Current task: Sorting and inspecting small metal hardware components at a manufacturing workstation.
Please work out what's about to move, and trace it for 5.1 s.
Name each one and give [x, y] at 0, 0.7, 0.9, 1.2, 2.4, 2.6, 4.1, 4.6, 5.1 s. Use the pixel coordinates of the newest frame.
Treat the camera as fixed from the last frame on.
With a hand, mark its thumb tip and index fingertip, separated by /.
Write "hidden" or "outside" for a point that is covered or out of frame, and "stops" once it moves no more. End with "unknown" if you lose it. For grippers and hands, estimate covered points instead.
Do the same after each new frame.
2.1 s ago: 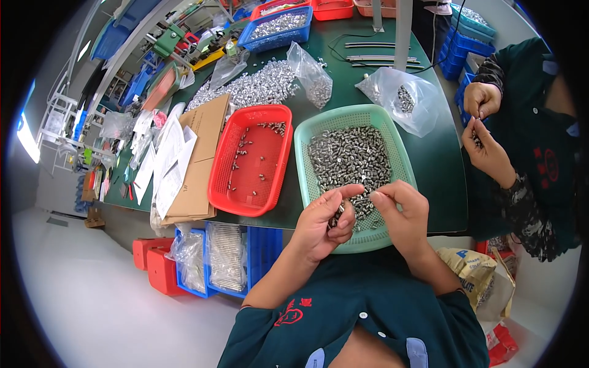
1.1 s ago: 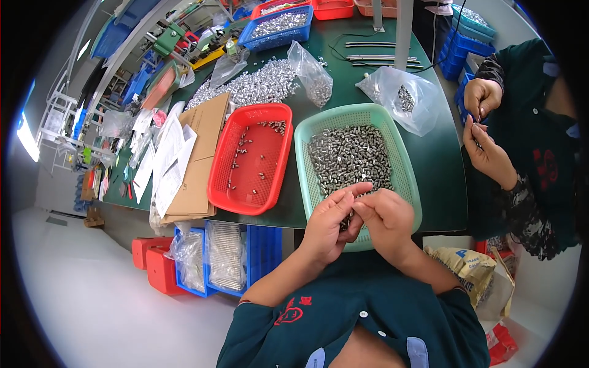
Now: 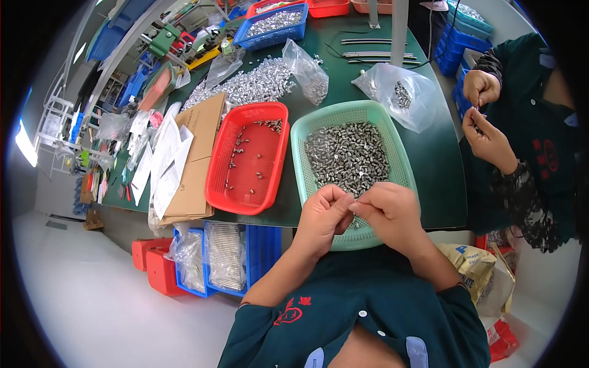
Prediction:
thin metal gauge pin: [355, 200] [367, 186] [359, 190] [359, 193] [366, 192] [362, 196] [356, 200] [358, 200] [368, 187]
left hand: [346, 191]/[349, 204] [336, 188]/[346, 191] [338, 188]/[348, 191] [339, 189]/[349, 192] [337, 191]/[347, 186] [337, 190]/[345, 194] [339, 187]/[345, 200] [348, 187]/[350, 199] [336, 189]/[344, 186]
right hand: [355, 207]/[363, 204] [370, 189]/[372, 196] [366, 189]/[367, 197] [367, 190]/[369, 198] [375, 192]/[380, 194] [369, 197]/[374, 200] [365, 201]/[371, 201] [359, 204]/[363, 208] [376, 189]/[385, 194]

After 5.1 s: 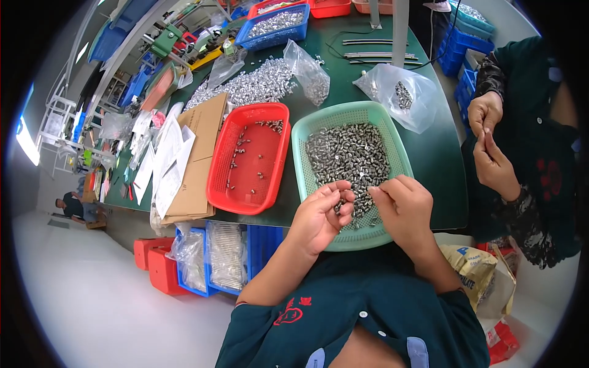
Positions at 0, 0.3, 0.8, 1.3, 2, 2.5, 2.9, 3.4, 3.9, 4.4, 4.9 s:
handful of small metal parts: [339, 206] [333, 215] [336, 217] [338, 224] [338, 208] [337, 211] [343, 206] [348, 206] [351, 210] [339, 220] [261, 181]
thin metal gauge pin: [367, 188] [365, 193] [350, 203] [357, 203] [366, 192] [355, 198] [361, 197] [356, 202] [358, 205] [355, 205] [379, 195]
left hand: [336, 189]/[344, 186] [334, 191]/[346, 198] [335, 192]/[344, 203] [347, 190]/[346, 211] [335, 193]/[343, 190] [338, 196]/[344, 195] [340, 198]/[346, 196] [346, 199]/[349, 197] [349, 200]/[352, 198] [350, 198]/[353, 203] [245, 154]/[267, 167]
right hand: [376, 189]/[384, 194] [370, 196]/[374, 194] [359, 205]/[364, 203] [356, 211]/[363, 209] [372, 190]/[380, 194] [366, 195]/[369, 200] [368, 197]/[372, 199] [365, 200]/[371, 201] [365, 206]/[371, 206] [362, 203]/[367, 206] [383, 191]/[383, 200]

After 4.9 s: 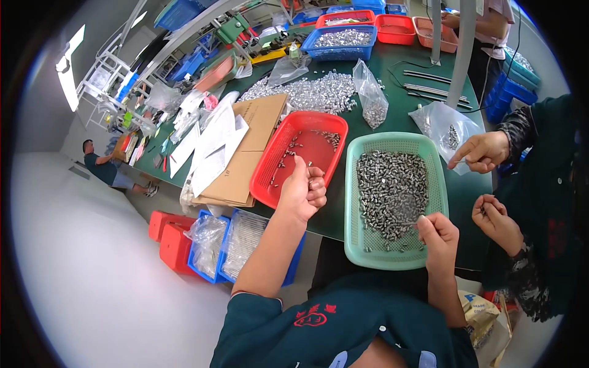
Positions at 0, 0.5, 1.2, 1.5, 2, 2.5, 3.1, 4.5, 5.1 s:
handful of small metal parts: [310, 185] [368, 221] [383, 236] [387, 240] [371, 227] [380, 234] [378, 238] [383, 246] [381, 222]
thin metal gauge pin: [416, 222] [404, 221] [397, 226] [401, 225] [409, 219] [399, 224] [399, 229] [402, 228] [415, 218]
left hand: [300, 156]/[320, 174] [373, 205]/[379, 205] [390, 214]/[393, 221] [396, 215]/[397, 222] [375, 215]/[379, 211] [384, 220]/[393, 220] [385, 221]/[390, 230] [395, 215]/[392, 235] [376, 200]/[389, 211]
right hand: [421, 219]/[418, 227] [413, 220]/[411, 223] [406, 229]/[409, 229] [404, 228]/[405, 230] [417, 219]/[425, 225] [408, 224]/[411, 229] [406, 227]/[410, 229] [403, 232]/[410, 234] [419, 218]/[421, 223]

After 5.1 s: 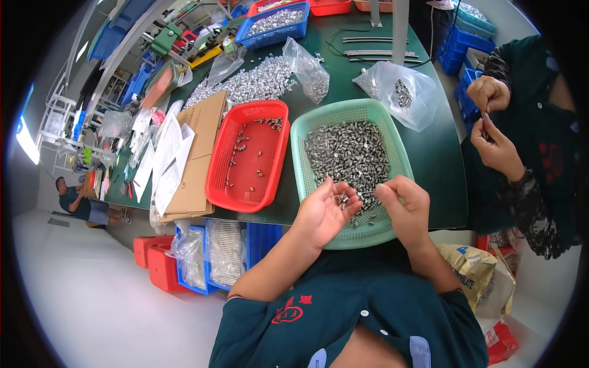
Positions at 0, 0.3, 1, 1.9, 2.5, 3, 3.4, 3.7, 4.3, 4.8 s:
handful of small metal parts: [341, 200] [347, 204] [347, 218] [335, 214] [337, 219] [336, 211] [337, 216] [338, 211] [340, 201] [339, 203]
thin metal gauge pin: [375, 189] [371, 190] [357, 201] [367, 194] [362, 194] [369, 189] [360, 195] [363, 194] [369, 191] [364, 195]
left hand: [331, 177]/[347, 186] [344, 192]/[355, 187] [350, 198]/[359, 202] [339, 185]/[346, 195] [346, 189]/[349, 196] [339, 179]/[345, 190] [340, 183]/[346, 194] [344, 185]/[349, 197] [341, 197]/[345, 189] [346, 195]/[352, 190]
right hand: [379, 188]/[384, 193] [377, 189]/[382, 194] [364, 200]/[372, 202] [372, 195]/[377, 194] [367, 193]/[369, 198] [374, 185]/[374, 192] [367, 197]/[371, 197] [359, 201]/[365, 200] [376, 191]/[383, 192] [373, 194]/[377, 194]

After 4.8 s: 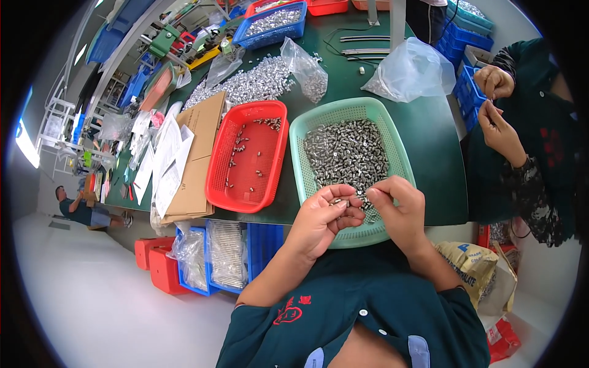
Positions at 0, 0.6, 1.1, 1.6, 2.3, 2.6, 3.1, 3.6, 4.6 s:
handful of small metal parts: [339, 202] [349, 202] [351, 203] [338, 204] [344, 204] [342, 200] [340, 194] [350, 199] hidden
left hand: [346, 194]/[351, 189] [341, 191]/[348, 195] [342, 193]/[352, 196] [332, 186]/[345, 194] [337, 190]/[343, 198] [345, 189]/[347, 200] [338, 185]/[349, 183] [342, 192]/[344, 195] [333, 181]/[343, 193]
right hand: [372, 193]/[376, 193] [368, 192]/[371, 194] [362, 194]/[365, 195] [375, 183]/[376, 190] [363, 194]/[364, 198] [358, 199]/[360, 205] [376, 186]/[383, 187] [367, 188]/[371, 191] [369, 186]/[374, 196]

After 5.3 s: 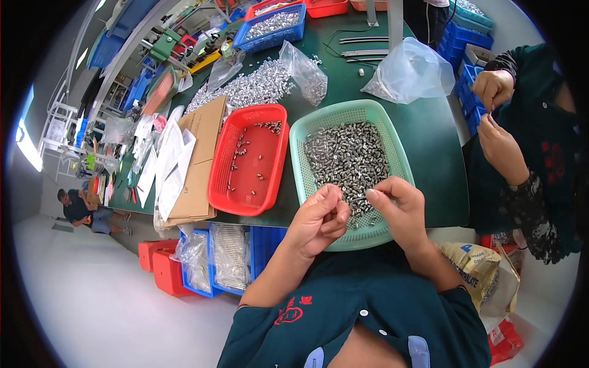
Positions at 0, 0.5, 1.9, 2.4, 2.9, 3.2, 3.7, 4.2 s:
handful of small metal parts: [333, 213] [348, 209] [346, 208] [342, 201] [358, 201] hidden hidden hidden
thin metal gauge pin: [365, 192] [361, 195] [355, 204] [363, 200] [360, 201] [381, 195] [381, 208] [390, 212]
clear plastic bag of metal parts: [410, 72] [410, 72] [410, 72] [410, 72] [410, 72] [410, 72] [418, 82] [387, 91]
left hand: [333, 192]/[341, 199] [341, 194]/[350, 193] [337, 183]/[351, 192] [333, 191]/[348, 191] [353, 198]/[361, 194] [335, 195]/[337, 181] [414, 66]/[417, 67] [392, 85]/[388, 85]
right hand: [369, 193]/[375, 197] [368, 194]/[373, 196] [362, 201]/[367, 206] [370, 199]/[378, 200] [358, 208]/[364, 208] [385, 196]/[391, 199] [387, 210]/[394, 211] [392, 214]/[397, 213]

